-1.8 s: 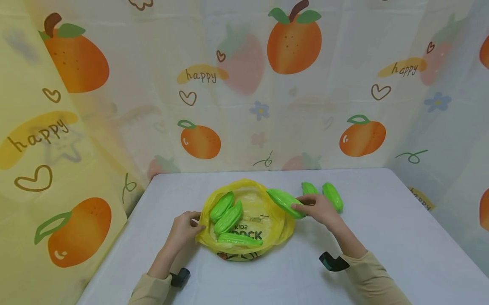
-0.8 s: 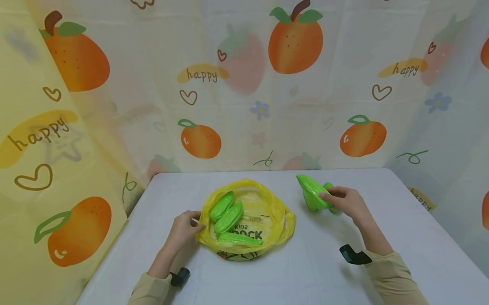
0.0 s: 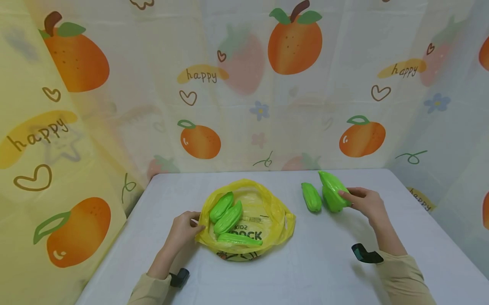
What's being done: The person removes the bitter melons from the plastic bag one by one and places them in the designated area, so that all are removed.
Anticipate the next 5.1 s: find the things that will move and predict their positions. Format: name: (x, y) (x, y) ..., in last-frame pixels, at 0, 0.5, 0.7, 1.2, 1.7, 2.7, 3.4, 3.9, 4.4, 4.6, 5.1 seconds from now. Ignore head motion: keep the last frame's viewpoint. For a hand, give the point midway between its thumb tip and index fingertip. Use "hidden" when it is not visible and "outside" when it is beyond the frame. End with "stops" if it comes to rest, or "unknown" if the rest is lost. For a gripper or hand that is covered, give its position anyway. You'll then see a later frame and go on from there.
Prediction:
green bitter melon: (334, 187) (344, 188) (347, 189) (351, 190) (354, 193) (354, 198) stops
right hand: (338, 190) (347, 191) (350, 192) (354, 193) (357, 197) (357, 201) stops

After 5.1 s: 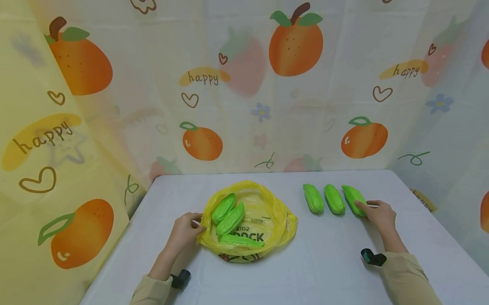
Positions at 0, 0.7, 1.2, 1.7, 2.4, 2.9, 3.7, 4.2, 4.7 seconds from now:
right hand: (358, 203) (360, 199) (345, 191) (315, 195) (277, 214) (263, 227) (254, 241) (251, 234) (246, 228)

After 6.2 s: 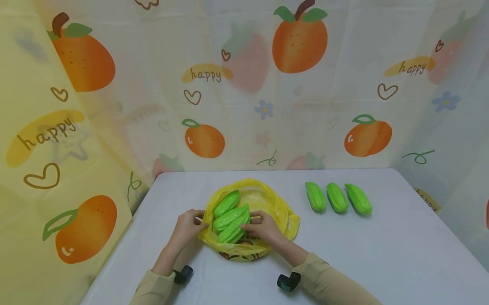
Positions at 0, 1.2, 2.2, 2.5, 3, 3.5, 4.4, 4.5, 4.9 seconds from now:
green bitter melon: (234, 228) (246, 219) (266, 213) (274, 213) (284, 214) (295, 217) (314, 227) (315, 228) (322, 232)
right hand: (241, 219) (250, 206) (270, 198) (277, 198) (287, 199) (296, 201) (311, 211) (312, 212) (319, 215)

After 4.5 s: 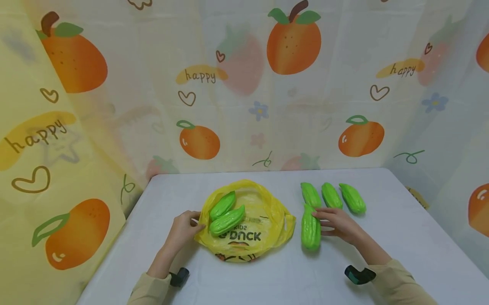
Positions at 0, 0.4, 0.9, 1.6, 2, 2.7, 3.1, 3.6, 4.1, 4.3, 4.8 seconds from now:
green bitter melon: (311, 228) (317, 232) (322, 233) (324, 231) (324, 232) (320, 232) stops
right hand: (308, 212) (314, 215) (318, 218) (318, 216) (317, 215) (316, 217) (321, 211) (312, 196) (287, 193) (279, 196) (258, 201)

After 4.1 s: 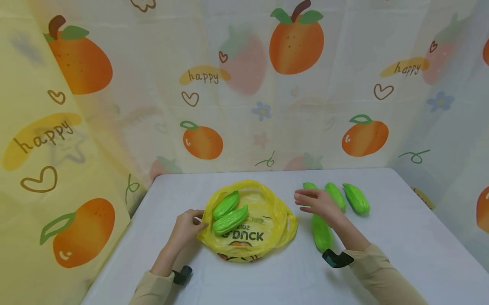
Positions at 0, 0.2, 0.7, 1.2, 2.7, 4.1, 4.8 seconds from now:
right hand: (290, 193) (281, 195) (260, 200) (244, 211) (233, 209) (234, 206) (237, 200)

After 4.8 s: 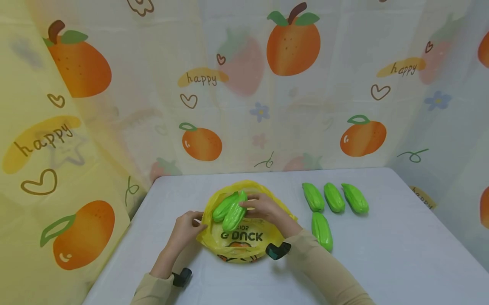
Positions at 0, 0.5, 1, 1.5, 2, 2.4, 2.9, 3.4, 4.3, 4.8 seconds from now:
green bitter melon: (235, 213) (239, 212) (247, 212) (255, 211) (264, 208) (272, 208) (288, 208) (304, 208) (331, 214) (340, 220)
right hand: (236, 201) (240, 199) (248, 198) (255, 197) (264, 195) (271, 194) (288, 194) (304, 194) (328, 197) (336, 203)

